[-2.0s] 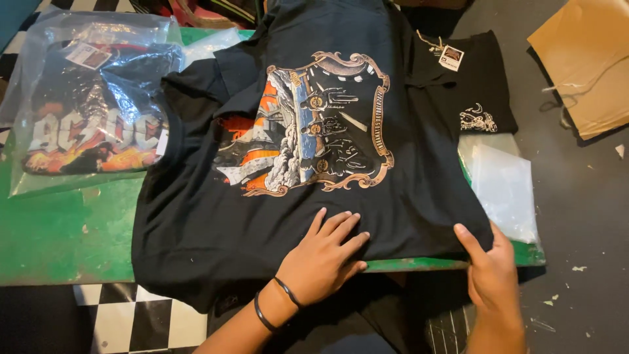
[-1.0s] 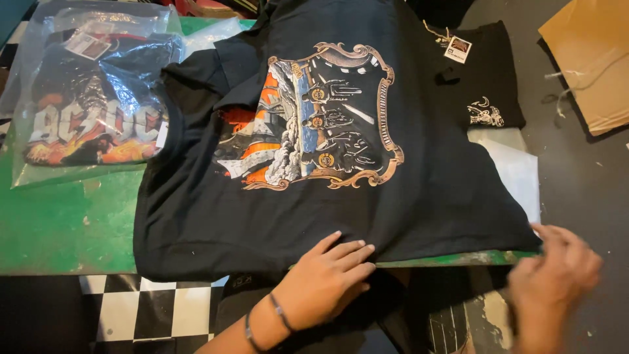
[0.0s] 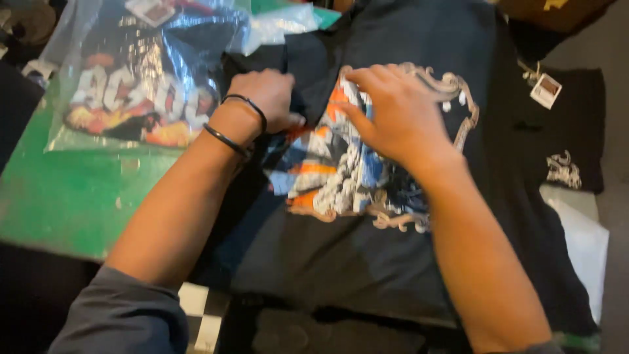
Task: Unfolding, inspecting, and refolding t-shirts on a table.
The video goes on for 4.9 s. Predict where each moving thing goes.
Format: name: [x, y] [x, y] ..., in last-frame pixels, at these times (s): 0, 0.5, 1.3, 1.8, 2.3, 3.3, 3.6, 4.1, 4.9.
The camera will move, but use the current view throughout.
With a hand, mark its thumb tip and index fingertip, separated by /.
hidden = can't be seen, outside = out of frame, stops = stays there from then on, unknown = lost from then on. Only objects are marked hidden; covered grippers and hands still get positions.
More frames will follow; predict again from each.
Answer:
black t-shirt with large framed graphic: [369, 172] [347, 152] [348, 131] [353, 161] [365, 165] [371, 160] stops
left hand: [307, 118]/[284, 92] [296, 68]/[278, 77] [273, 6]/outside [318, 78]/[312, 42] [313, 77]/[307, 39] [354, 139]/[361, 131] [350, 140]/[347, 125] [354, 138]/[344, 138] [370, 170]/[369, 133]
right hand: [345, 107]/[350, 80] [307, 49]/[312, 33] [315, 7]/outside outside [466, 233]/[493, 196] [505, 192]/[498, 187] [468, 184]/[484, 171] [478, 188]/[482, 180] [458, 192]/[482, 161]

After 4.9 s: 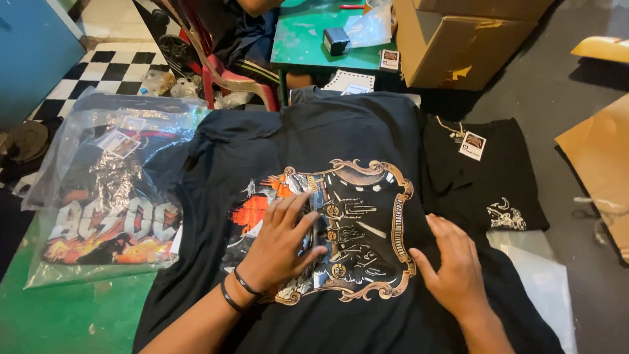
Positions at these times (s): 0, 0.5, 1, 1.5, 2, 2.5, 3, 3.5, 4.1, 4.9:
black t-shirt with large framed graphic: [324, 241] [323, 238] [322, 242] [320, 243] [315, 254] [321, 265] [323, 327] stops
stack of folded t-shirts with gray one on top: [329, 94] [329, 94] [329, 94] [329, 94] [329, 94] [329, 94] [329, 94] [329, 94] [358, 142] [359, 142]
left hand: [327, 247]/[319, 214] [317, 228]/[318, 225] [317, 235]/[328, 206] [322, 234]/[329, 206] [322, 232]/[321, 199] [317, 218]/[322, 216] [329, 305]/[334, 298] [355, 229]/[381, 199] [378, 183]/[394, 157] [376, 192]/[389, 159]
right hand: [415, 250]/[427, 218] [439, 241]/[434, 232] [417, 249]/[420, 246] [392, 235]/[400, 220] [373, 277]/[373, 264] [363, 239]/[374, 214] [372, 280]/[362, 281] [374, 267]/[364, 266] [412, 222]/[419, 234] [408, 196]/[417, 196]

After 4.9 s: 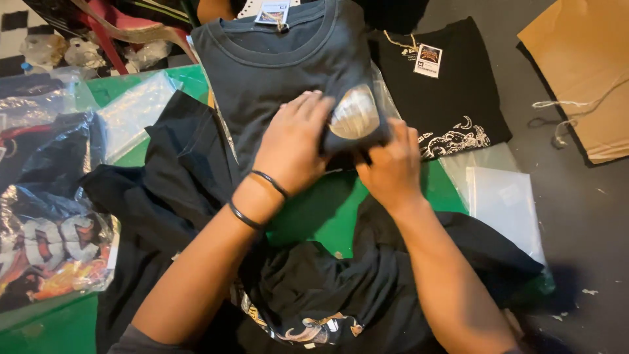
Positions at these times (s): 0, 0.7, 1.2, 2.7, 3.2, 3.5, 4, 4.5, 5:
stack of folded t-shirts with gray one on top: [290, 88] [289, 101] [280, 89] [278, 90] [273, 87] [270, 90] [276, 81] [269, 76] [270, 82]
left hand: [323, 148]/[330, 104] [328, 184]/[336, 126] [314, 148]/[318, 93] [308, 139]/[307, 93] [286, 117]/[259, 92] [278, 132]/[306, 98] [288, 113]/[272, 73] [283, 115]/[261, 66] [254, 115]/[244, 58]
right hand: [361, 143]/[369, 141] [392, 144]/[386, 146] [382, 142]/[388, 135] [351, 161]/[347, 151] [319, 141]/[341, 149] [341, 147]/[340, 140] [323, 136]/[336, 154] [323, 135]/[328, 135] [365, 127]/[363, 127]

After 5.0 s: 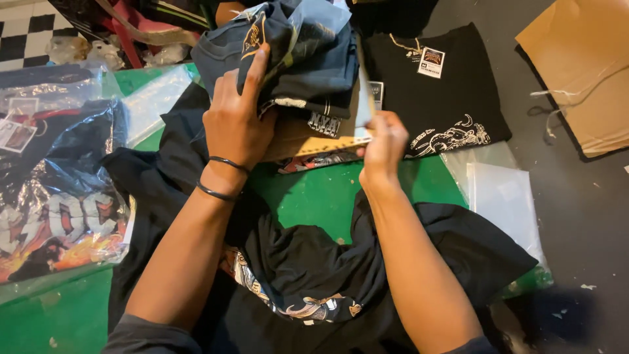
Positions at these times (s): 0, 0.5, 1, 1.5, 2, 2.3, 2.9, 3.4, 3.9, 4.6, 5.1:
stack of folded t-shirts with gray one on top: [285, 74] [284, 87] [289, 91] [285, 75] [289, 80] [295, 83] [286, 86] [293, 86] [293, 85] [296, 89] [304, 79]
cardboard folding template with punched holes: [319, 133] [420, 123] [467, 170] stops
left hand: [269, 105]/[263, 50] [289, 119]/[277, 58] [306, 140]/[295, 67] [293, 123]/[289, 72] [303, 124]/[303, 97] [324, 147]/[326, 119] [324, 144]/[322, 99] [255, 92]/[213, 77] [255, 96]/[217, 78] [254, 94]/[220, 77] [249, 92]/[217, 71]
right hand: [372, 122]/[370, 122] [514, 137]/[515, 127] [558, 218]/[606, 210] [374, 91]/[351, 109] [364, 110]/[364, 111] [377, 113]/[391, 104] [334, 101]/[354, 85] [345, 105]/[366, 79] [384, 56]/[337, 75] [322, 91]/[333, 68] [341, 69]/[354, 30]

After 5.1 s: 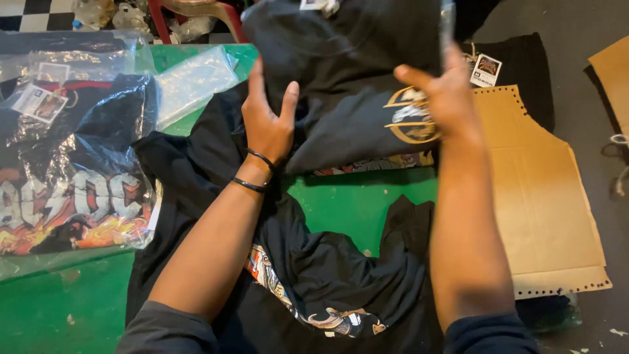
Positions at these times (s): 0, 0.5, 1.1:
stack of folded t-shirts with gray one on top: [354, 79] [369, 90] [367, 98]
left hand: [294, 86]/[262, 60] [312, 100]/[286, 65] [320, 101]/[288, 66]
right hand: [396, 72]/[416, 31] [412, 95]/[416, 72] [514, 133]/[525, 93]

